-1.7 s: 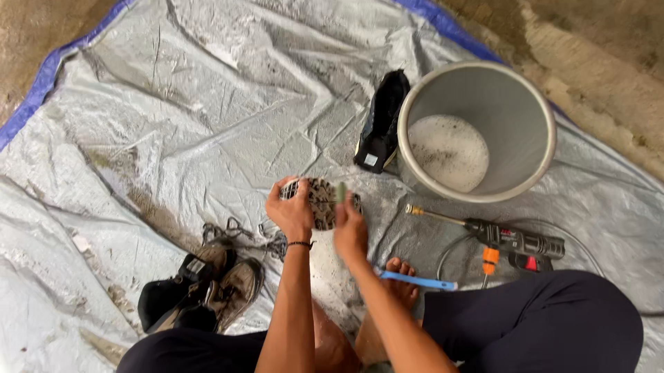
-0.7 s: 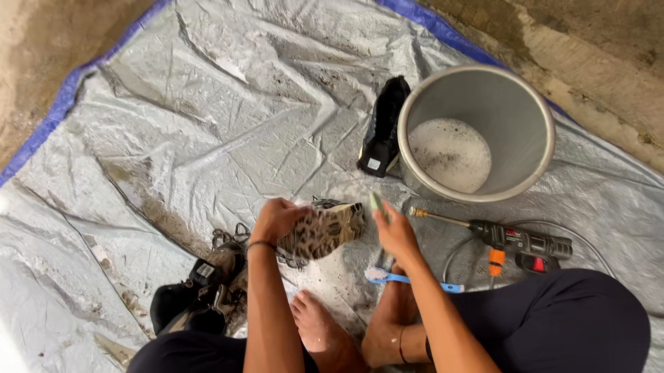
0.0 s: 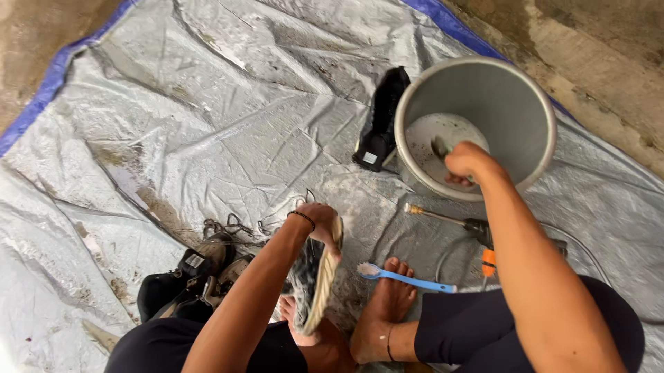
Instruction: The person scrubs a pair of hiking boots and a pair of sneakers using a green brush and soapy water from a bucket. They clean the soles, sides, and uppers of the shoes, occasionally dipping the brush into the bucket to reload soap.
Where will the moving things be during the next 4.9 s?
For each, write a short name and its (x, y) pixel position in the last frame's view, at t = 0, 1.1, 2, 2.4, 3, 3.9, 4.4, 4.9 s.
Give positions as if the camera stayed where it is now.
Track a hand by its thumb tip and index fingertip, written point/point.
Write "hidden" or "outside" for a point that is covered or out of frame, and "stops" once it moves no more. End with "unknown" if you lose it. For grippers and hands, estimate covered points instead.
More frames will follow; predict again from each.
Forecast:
green scrub brush: (442, 150) (330, 204) (326, 194) (331, 182) (338, 210) (322, 210) (324, 201) (327, 185)
gray sneaker with beige treaded sole: (315, 275) (316, 204) (316, 208) (319, 202) (321, 208) (319, 198) (319, 199) (316, 203)
left hand: (339, 267)/(334, 220) (309, 234)/(314, 188) (313, 233)/(321, 184) (312, 233)/(317, 177) (315, 231)/(319, 174) (314, 224)/(319, 177) stops
right hand: (449, 160)/(451, 172) (341, 219)/(336, 219) (334, 200)/(340, 215) (338, 196)/(341, 212) (344, 210)/(349, 228) (333, 205)/(341, 215) (338, 205)/(341, 217) (339, 192)/(343, 208)

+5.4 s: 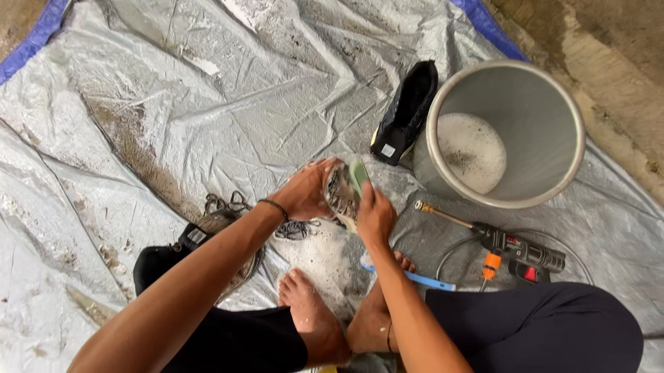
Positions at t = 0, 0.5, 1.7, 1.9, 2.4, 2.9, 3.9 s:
green scrub brush: (360, 176) (346, 189) (339, 183) (348, 177) (353, 163) (339, 199) (340, 195)
gray sneaker with beige treaded sole: (341, 195) (341, 180) (339, 189) (340, 193) (340, 187) stops
left hand: (332, 220)/(341, 166) (330, 204)/(337, 155) (323, 209)/(339, 158) (327, 215)/(345, 164) (330, 212)/(342, 163) (321, 211)/(327, 159) (321, 213)/(328, 167)
right hand: (364, 189)/(360, 208) (353, 197)/(345, 215) (339, 192)/(336, 210) (344, 190)/(343, 207) (349, 179)/(352, 194) (341, 216)/(337, 233) (349, 208)/(333, 233)

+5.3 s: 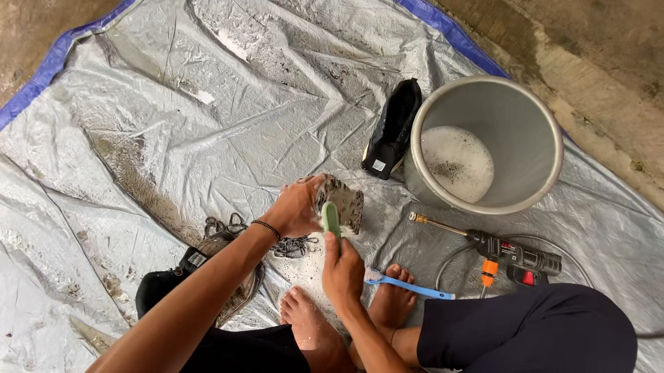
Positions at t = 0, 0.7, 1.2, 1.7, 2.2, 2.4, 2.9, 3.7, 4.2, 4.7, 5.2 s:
green scrub brush: (331, 221) (336, 204) (341, 202) (348, 210) (357, 213) (355, 198) (357, 210) (345, 207) (350, 222) (350, 215) (358, 233)
left hand: (327, 232)/(329, 186) (329, 229)/(330, 177) (322, 233)/(332, 187) (323, 235)/(336, 185) (326, 236)/(333, 186) (326, 234)/(331, 191) (314, 234)/(335, 184) (316, 234)/(331, 186) (313, 239)/(325, 195) (322, 237)/(320, 195) (333, 236)/(326, 182)
right hand: (334, 228)/(327, 253) (342, 224)/(334, 237) (349, 217)/(345, 216) (355, 215)/(351, 217) (363, 216)/(358, 227) (357, 212)/(350, 221) (355, 225)/(345, 243) (347, 224)/(341, 237) (347, 236)/(335, 255) (348, 231)/(339, 249) (354, 236)/(343, 248)

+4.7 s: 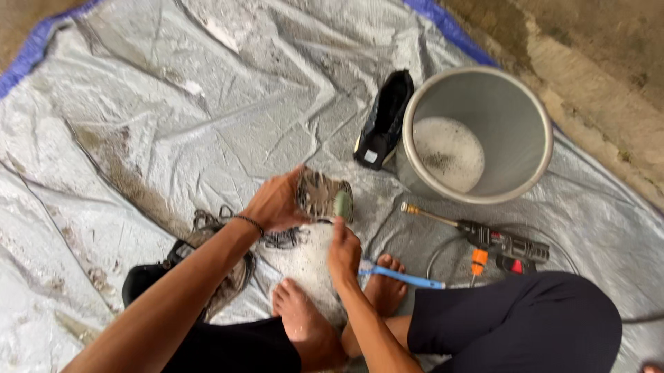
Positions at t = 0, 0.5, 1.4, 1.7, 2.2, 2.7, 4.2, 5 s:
green scrub brush: (342, 206) (351, 225) (337, 201) (335, 208) (338, 203) (357, 201) (431, 160) (318, 204)
left hand: (313, 228)/(311, 186) (325, 227)/(318, 172) (307, 228)/(309, 175) (311, 226)/(304, 173) (292, 225)/(298, 180) (291, 223)/(292, 175) (284, 223)/(294, 180) (323, 225)/(319, 176)
right hand: (340, 222)/(331, 241) (346, 227)/(335, 240) (338, 216)/(327, 238) (334, 215)/(327, 240) (337, 218)/(339, 240) (355, 206)/(350, 228) (433, 157)/(434, 170) (328, 206)/(330, 223)

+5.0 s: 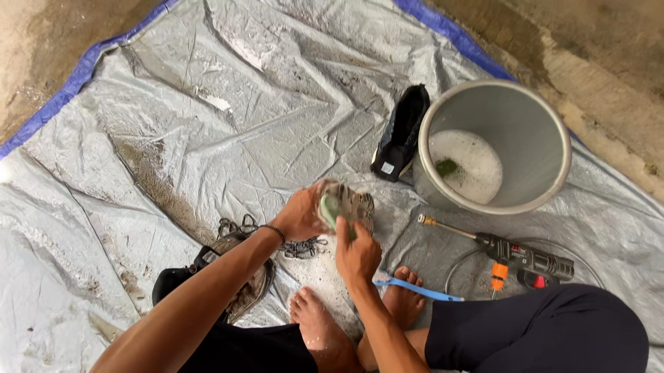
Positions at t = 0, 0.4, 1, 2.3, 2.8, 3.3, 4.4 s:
green scrub brush: (333, 211) (344, 211) (346, 190) (361, 194) (357, 193) (373, 204) (331, 240)
gray sneaker with beige treaded sole: (347, 208) (346, 204) (333, 195) (352, 208) (357, 209) (354, 217) (342, 224)
left hand: (338, 232)/(335, 184) (341, 221)/(334, 180) (342, 216)/(323, 169) (364, 228)/(351, 174) (353, 226)/(354, 191) (357, 239)/(350, 178) (307, 245)/(341, 193)
right hand: (343, 213)/(345, 230) (352, 215)/(351, 230) (347, 201)/(346, 218) (368, 195)/(382, 211) (372, 186)/(395, 207) (381, 209)/(395, 228) (342, 238)/(347, 257)

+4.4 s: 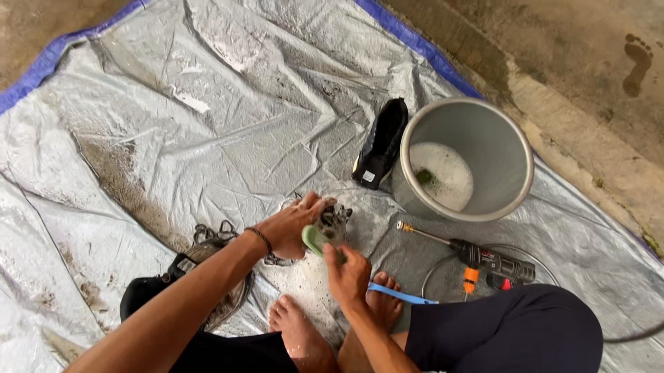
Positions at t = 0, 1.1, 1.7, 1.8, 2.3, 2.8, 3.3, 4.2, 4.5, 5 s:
green scrub brush: (316, 241) (345, 240) (333, 227) (309, 225) (302, 227) (333, 221) (336, 227) (351, 234) (333, 227) (340, 222)
gray sneaker with beige treaded sole: (328, 225) (311, 233) (312, 234) (321, 229) (314, 229) (322, 233) (319, 227) (324, 228) (318, 226) (315, 221)
left hand: (293, 246)/(327, 195) (276, 255)/(303, 198) (270, 248)/(312, 202) (271, 248)/(314, 200) (290, 256)/(299, 231) (316, 268)/(323, 210) (301, 258)/(320, 206) (297, 254)/(314, 204) (312, 251)/(309, 207) (313, 192)/(302, 206)
right hand: (328, 240)/(332, 258) (346, 245)/(338, 258) (337, 238)/(325, 263) (319, 241)/(311, 260) (307, 234)/(315, 254) (339, 227)/(347, 252) (341, 240)/(333, 272) (350, 245)/(337, 265) (337, 236)/(331, 250) (340, 235)/(333, 251)

